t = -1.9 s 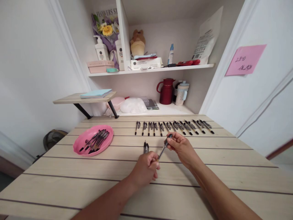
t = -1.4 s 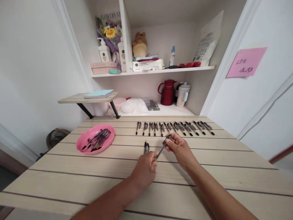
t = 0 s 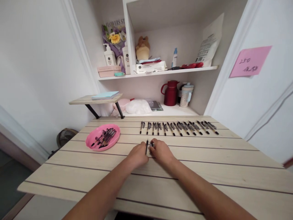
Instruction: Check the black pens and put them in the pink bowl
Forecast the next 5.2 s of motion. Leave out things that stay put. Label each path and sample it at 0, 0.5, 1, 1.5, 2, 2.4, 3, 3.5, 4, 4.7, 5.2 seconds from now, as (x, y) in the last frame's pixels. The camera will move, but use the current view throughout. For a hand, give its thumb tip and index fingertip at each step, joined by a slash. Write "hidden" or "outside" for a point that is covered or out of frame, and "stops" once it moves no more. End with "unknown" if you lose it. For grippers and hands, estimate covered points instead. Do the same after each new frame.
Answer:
black gel pen: (146, 147) (136, 133) (154, 143) (156, 142) (156, 143) (156, 142) (157, 143) stops
left hand: (146, 159)/(147, 149) (138, 139)/(139, 135) (151, 149)/(154, 154) (151, 150)/(154, 154) (151, 150)/(154, 153) (152, 149)/(155, 151) (153, 150)/(156, 153) (155, 151)/(158, 154) stops
right hand: (152, 148)/(152, 145) (153, 155)/(152, 146) (165, 129)/(164, 128) (164, 131)/(163, 132) (162, 134)/(162, 136) (165, 132)/(163, 133) (163, 134)/(166, 140) (162, 135)/(164, 139) stops

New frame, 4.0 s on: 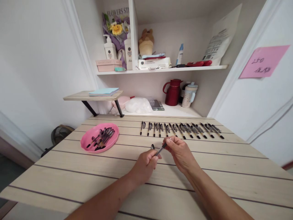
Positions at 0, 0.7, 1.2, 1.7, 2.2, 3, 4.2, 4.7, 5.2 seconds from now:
black gel pen: (160, 150) (161, 149) (161, 148) (160, 149) (161, 145) (147, 141) (150, 146) (129, 131) (103, 133)
clear pen cap with black clip: (152, 147) (152, 147) (152, 147) (152, 147) (152, 147) (152, 139) (153, 137) (133, 126) hidden
left hand: (158, 157)/(161, 160) (158, 158)/(161, 161) (157, 157)/(160, 160) (160, 157)/(161, 160) (161, 157)/(162, 158) (145, 153)/(148, 154) (147, 156)/(150, 158) (121, 141)/(124, 140) (100, 139)/(98, 136)
right hand: (168, 140)/(167, 141) (168, 141)/(169, 142) (168, 141)/(169, 142) (168, 138)/(166, 140) (168, 133)/(162, 134) (152, 138)/(152, 137) (152, 139)/(154, 137) (155, 138)/(153, 140) (152, 142)/(151, 146)

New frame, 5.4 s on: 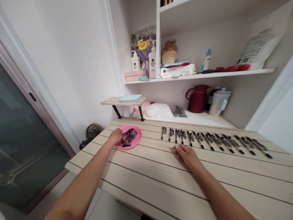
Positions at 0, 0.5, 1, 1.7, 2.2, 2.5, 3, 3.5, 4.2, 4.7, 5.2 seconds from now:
black gel pen: (163, 133) (163, 133) (160, 135) (156, 140) (163, 139) (166, 140) (167, 140) (166, 140) (167, 139) stops
left hand: (123, 136)/(123, 134) (160, 137)/(158, 135) unknown
right hand: (175, 147)/(174, 151) (174, 149)/(174, 153) (174, 142)/(174, 145) (165, 132)/(163, 129) (173, 133)/(171, 133) (174, 129)/(174, 129) (171, 131)/(170, 133) (169, 130)/(172, 133) (173, 128)/(169, 129) (170, 130)/(168, 131) (173, 127)/(168, 127)

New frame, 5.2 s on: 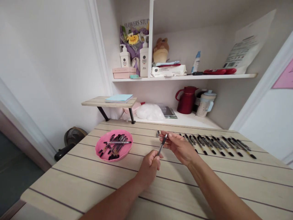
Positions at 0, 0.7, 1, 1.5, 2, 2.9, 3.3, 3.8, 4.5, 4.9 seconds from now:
black gel pen: (162, 145) (162, 149) (161, 149) (161, 148) (161, 148) (153, 141) (160, 143) (160, 145) (151, 135) (115, 135)
clear pen cap with black clip: (157, 133) (157, 133) (157, 133) (157, 133) (157, 133) (158, 128) (168, 128) (163, 136) (156, 131) (120, 132)
left hand: (160, 158)/(162, 159) (160, 159)/(163, 161) (160, 159)/(162, 161) (160, 159)/(162, 161) (159, 159)/(162, 161) (152, 152)/(154, 156) (156, 156)/(158, 161) (157, 156)/(158, 161) (142, 144)/(144, 144) (110, 145)/(111, 142)
right hand: (169, 134)/(163, 134) (166, 137)/(166, 140) (166, 138)/(166, 139) (166, 138)/(165, 139) (166, 139)/(167, 141) (157, 127)/(157, 129) (168, 128)/(170, 124) (162, 136)/(162, 134) (168, 132)/(165, 132) (170, 131)/(166, 134)

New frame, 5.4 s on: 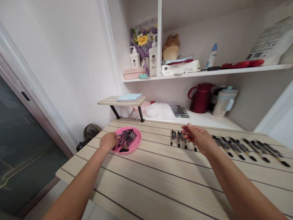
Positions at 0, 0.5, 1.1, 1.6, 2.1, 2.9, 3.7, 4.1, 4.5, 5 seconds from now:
black gel pen: (172, 137) (172, 137) (167, 132) (161, 139) (176, 150) (175, 147) stops
left hand: (119, 138)/(116, 141) (155, 139)/(155, 139) (168, 139)/(166, 135) (164, 144)/(163, 144) (173, 161)/(176, 162) (171, 159)/(173, 159) (171, 159)/(172, 158) stops
right hand: (187, 125)/(183, 128) (183, 131)/(183, 134) (174, 135)/(177, 133) (175, 140)/(173, 137) (187, 132)/(186, 133) (181, 135)/(180, 135) (180, 137)/(180, 139) (180, 137)/(182, 141) (179, 138)/(178, 138) (179, 137)/(182, 140)

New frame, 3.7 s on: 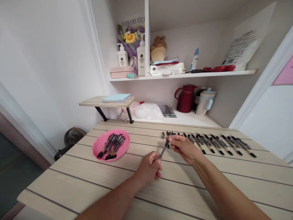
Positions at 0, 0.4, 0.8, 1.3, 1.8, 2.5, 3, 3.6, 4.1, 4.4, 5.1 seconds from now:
black gel pen: (164, 150) (164, 150) (163, 150) (163, 150) (158, 145) (157, 143) (158, 142) (158, 147) (117, 135) (122, 140) hidden
black gel pen: (168, 142) (168, 142) (168, 142) (168, 142) (168, 142) (168, 142) (168, 142) (168, 142) (168, 142) (168, 142) (166, 136)
clear pen cap with black clip: (163, 135) (163, 135) (163, 135) (163, 135) (163, 135) (163, 126) (160, 132) (160, 138) (121, 129) (124, 138) hidden
left hand: (160, 162)/(161, 161) (160, 162)/(161, 161) (160, 162)/(161, 160) (159, 162)/(161, 160) (158, 158)/(158, 158) (157, 156)/(157, 156) (157, 157)/(158, 156) (158, 161)/(159, 160) (113, 145)/(113, 149) (123, 145)/(122, 144) (168, 145)/(165, 139)
right hand: (168, 139)/(168, 141) (168, 139)/(171, 142) (168, 141)/(166, 140) (167, 139)/(171, 142) (167, 132)/(165, 136) (162, 125)/(162, 124) (159, 131)/(161, 129) (159, 136)/(160, 135) (182, 143)/(180, 143) (187, 144)/(185, 144) (185, 144)/(183, 146)

